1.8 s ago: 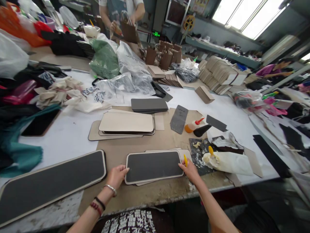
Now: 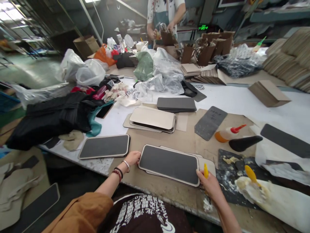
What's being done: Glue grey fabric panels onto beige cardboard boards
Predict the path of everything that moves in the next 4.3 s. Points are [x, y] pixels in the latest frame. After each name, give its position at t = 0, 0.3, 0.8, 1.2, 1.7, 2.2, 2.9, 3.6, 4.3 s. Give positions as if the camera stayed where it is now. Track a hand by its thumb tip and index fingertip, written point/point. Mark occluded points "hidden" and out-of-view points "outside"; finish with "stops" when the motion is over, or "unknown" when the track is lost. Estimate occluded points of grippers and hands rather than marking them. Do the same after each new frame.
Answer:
grey-faced beige board: [169, 164] [168, 164] [167, 163] [167, 164] [169, 164] [130, 151] [101, 146] [103, 147] [104, 146]
yellow-handled glue brush: [206, 171] [205, 171] [204, 171] [203, 170] [204, 172] [160, 147] [126, 139] [129, 141] [129, 141]
left hand: [142, 155]/[142, 158] [144, 156]/[141, 158] [144, 156]/[142, 158] [145, 156]/[142, 158] [143, 155]/[141, 158] [98, 147]/[99, 150] [75, 144]/[79, 147] [77, 145]/[79, 148] [76, 145]/[76, 149]
right hand: [197, 170]/[198, 176] [196, 171]/[199, 175] [196, 172]/[199, 175] [197, 172]/[198, 175] [196, 172]/[200, 175] [151, 149]/[156, 153] [120, 142]/[125, 144] [125, 142]/[127, 145] [126, 142]/[127, 146]

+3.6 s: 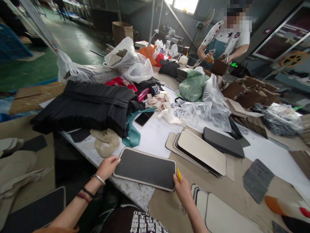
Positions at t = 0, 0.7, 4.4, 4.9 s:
grey-faced beige board: [145, 169] [146, 168] [153, 172] [153, 172]
yellow-handled glue brush: [179, 175] [177, 174] outside outside
right hand: [175, 175]/[174, 178] [174, 175]/[172, 178] outside outside

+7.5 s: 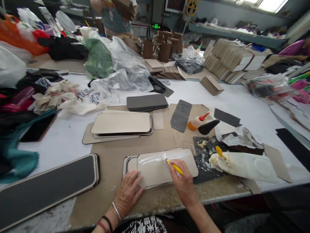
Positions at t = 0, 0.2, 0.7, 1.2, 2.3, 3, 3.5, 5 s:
yellow-handled glue brush: [173, 166] [156, 167] [172, 175] [210, 173] [202, 185] [211, 174] [185, 164] [198, 173]
left hand: [141, 186]/[143, 178] [141, 186]/[142, 179] [140, 187]/[141, 181] [142, 186]/[142, 181] [139, 187]/[142, 182] [139, 179]/[138, 172] [137, 181]/[138, 172] [133, 181]/[138, 179]
right hand: [172, 166]/[170, 163] [155, 169]/[152, 168] [173, 176]/[171, 175] [209, 171]/[208, 171] [201, 185]/[199, 184] [210, 172]/[208, 170] [184, 164]/[182, 163] [196, 170]/[196, 170]

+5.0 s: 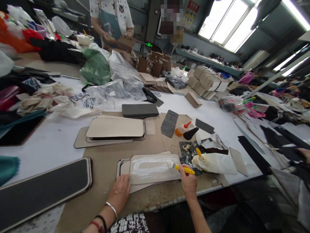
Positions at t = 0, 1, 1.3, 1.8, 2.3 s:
yellow-handled glue brush: [183, 169] [193, 176] [191, 177] [144, 164] [138, 179]
left hand: [127, 181]/[131, 180] [130, 180]/[129, 181] [129, 179]/[129, 182] [126, 187]/[125, 188] [120, 187]/[119, 189]
right hand: [182, 166]/[181, 167] [192, 173]/[191, 174] [189, 175]/[189, 176] [144, 163]/[144, 164] [138, 177]/[137, 178]

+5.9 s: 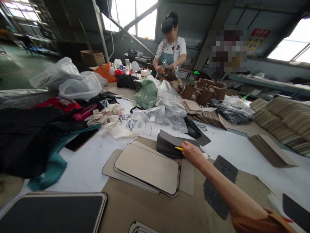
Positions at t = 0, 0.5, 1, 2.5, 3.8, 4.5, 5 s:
yellow-handled glue brush: [183, 150] outside hidden outside outside outside outside
grey fabric panel: [177, 140] outside outside outside outside outside outside
right hand: [184, 151]/[182, 152] outside unknown

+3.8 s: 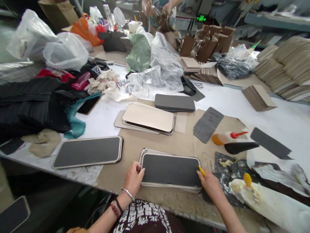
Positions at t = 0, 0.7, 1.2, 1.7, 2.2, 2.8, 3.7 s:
yellow-handled glue brush: [202, 172] [200, 176] [196, 176] [197, 176] [200, 177] stops
beige cardboard board: [171, 171] [159, 171] [159, 171] [159, 172] [161, 169] [161, 172] [164, 172]
grey fabric panel: [171, 170] [159, 171] [159, 171] [159, 171] [161, 169] [161, 171] [164, 172]
right hand: [198, 171]/[198, 174] [196, 176]/[196, 179] [191, 178]/[193, 178] [191, 179]/[193, 179] [193, 178]/[194, 180] stops

